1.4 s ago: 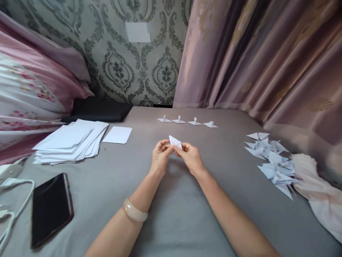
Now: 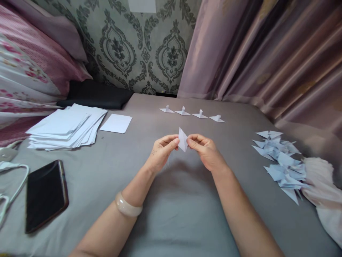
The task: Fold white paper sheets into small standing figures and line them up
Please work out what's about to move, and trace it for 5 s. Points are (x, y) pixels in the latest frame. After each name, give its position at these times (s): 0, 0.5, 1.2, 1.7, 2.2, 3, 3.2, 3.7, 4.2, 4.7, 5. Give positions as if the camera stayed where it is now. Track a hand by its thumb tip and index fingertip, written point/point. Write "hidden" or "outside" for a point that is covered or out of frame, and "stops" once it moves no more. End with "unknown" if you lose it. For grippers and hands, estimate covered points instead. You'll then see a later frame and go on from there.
left hand: (179, 140)/(181, 138) (183, 146)/(184, 140) (182, 145)/(183, 141) (181, 143)/(180, 139) (182, 145)/(182, 144) (183, 145)/(181, 144) (184, 146)/(182, 145) (184, 146)/(182, 146) (184, 146)/(183, 146) (185, 145)/(180, 146) (185, 145)/(180, 138)
right hand: (188, 139)/(187, 141) (189, 140)/(185, 142) (189, 140)/(184, 143) (185, 140)/(185, 142) (186, 145)/(187, 145) (187, 145)/(185, 145) (187, 145)/(186, 146) (186, 142)/(186, 147) (183, 147)/(184, 147) stops

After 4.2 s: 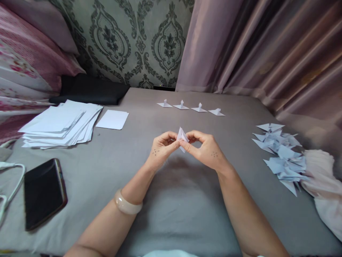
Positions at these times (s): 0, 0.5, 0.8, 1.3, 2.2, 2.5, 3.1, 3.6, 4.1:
white folded origami paper: (182, 138) (182, 140) (182, 140) (179, 135) (181, 136) (181, 137) (182, 137) (179, 140) (190, 149)
left hand: (182, 141)/(181, 141) (183, 141)/(178, 141) (183, 140)/(179, 134) (179, 137)/(179, 137) (180, 139)/(182, 136) (180, 139)/(182, 136) (180, 136)/(178, 138) (179, 139)/(177, 139) (194, 152)/(190, 147)
right hand: (182, 142)/(182, 142) (183, 141)/(181, 141) (183, 142)/(182, 141) (192, 131)/(194, 136) (182, 139)/(185, 139) (183, 138)/(182, 135) (182, 138)/(179, 137) (179, 142)/(179, 140) (191, 152)/(189, 148)

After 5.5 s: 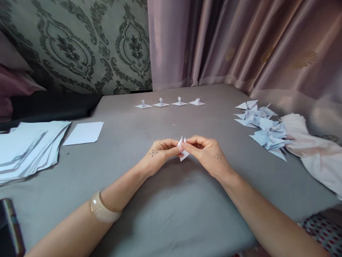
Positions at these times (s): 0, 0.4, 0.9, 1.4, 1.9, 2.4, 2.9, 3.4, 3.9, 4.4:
white folded origami paper: (183, 148) (183, 148) (185, 149) (183, 148) (184, 148) (184, 148) (185, 147) (185, 149) (176, 146) (175, 149)
left hand: (185, 149)/(187, 147) (186, 149)/(186, 149) (187, 150)/(187, 152) (186, 148)/(182, 142) (185, 147)/(183, 145) (185, 145)/(182, 147) (185, 147)/(184, 147) (185, 147)/(183, 144) (176, 142)/(174, 142) (170, 147)/(173, 145)
right hand: (182, 146)/(182, 145) (182, 146)/(183, 146) (185, 142)/(186, 147) (186, 139)/(185, 137) (183, 141)/(183, 140) (183, 142)/(184, 145) (187, 139)/(184, 140) (186, 138)/(185, 140) (179, 143)/(181, 145) (179, 147)/(177, 146)

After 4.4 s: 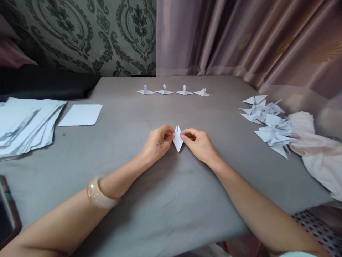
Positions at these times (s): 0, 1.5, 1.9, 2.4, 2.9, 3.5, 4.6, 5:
left hand: (173, 136)/(176, 134) (170, 141)/(174, 143) (173, 143)/(175, 142) (172, 138)/(174, 140) (173, 136)/(172, 140) (173, 137)/(170, 140) (170, 134)/(176, 137) (170, 138)/(172, 139)
right hand: (182, 136)/(180, 136) (188, 143)/(180, 139) (185, 144)/(182, 142) (184, 140)/(182, 142) (183, 137)/(183, 141) (183, 137)/(184, 142) (186, 141)/(175, 140) (186, 142)/(175, 142)

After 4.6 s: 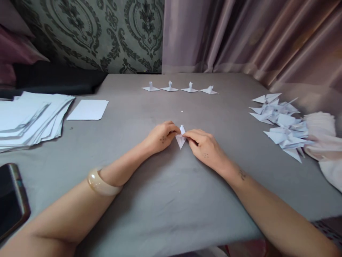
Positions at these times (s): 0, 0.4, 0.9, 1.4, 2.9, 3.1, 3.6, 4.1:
white folded origami paper: (181, 137) (181, 137) (181, 136) (181, 136) (183, 135) (181, 136) (184, 126) (188, 139)
left hand: (174, 132)/(180, 134) (175, 135)/(176, 137) (174, 135)/(175, 138) (175, 133)/(176, 135) (186, 145)/(182, 137) (185, 144)/(181, 135) (183, 125)/(182, 127) (188, 136)/(184, 134)
right hand: (191, 139)/(180, 138) (191, 140)/(179, 139) (191, 142)/(179, 140) (190, 141)/(179, 140) (192, 139)/(188, 140) (192, 138)/(184, 138) (189, 131)/(191, 129) (190, 135)/(191, 133)

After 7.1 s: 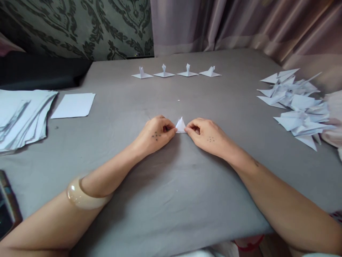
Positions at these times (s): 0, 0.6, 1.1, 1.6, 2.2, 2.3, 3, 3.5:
left hand: (175, 130)/(175, 134) (176, 130)/(173, 134) (176, 130)/(172, 134) (177, 131)/(180, 134) (168, 134)/(175, 137) (166, 133)/(174, 138) (168, 130)/(174, 129) (171, 129)/(172, 128)
right hand: (188, 128)/(188, 134) (187, 129)/(188, 135) (186, 130)/(188, 135) (188, 131)/(190, 131) (191, 137)/(177, 136) (191, 137)/(177, 136) (193, 129)/(187, 123) (188, 133)/(181, 134)

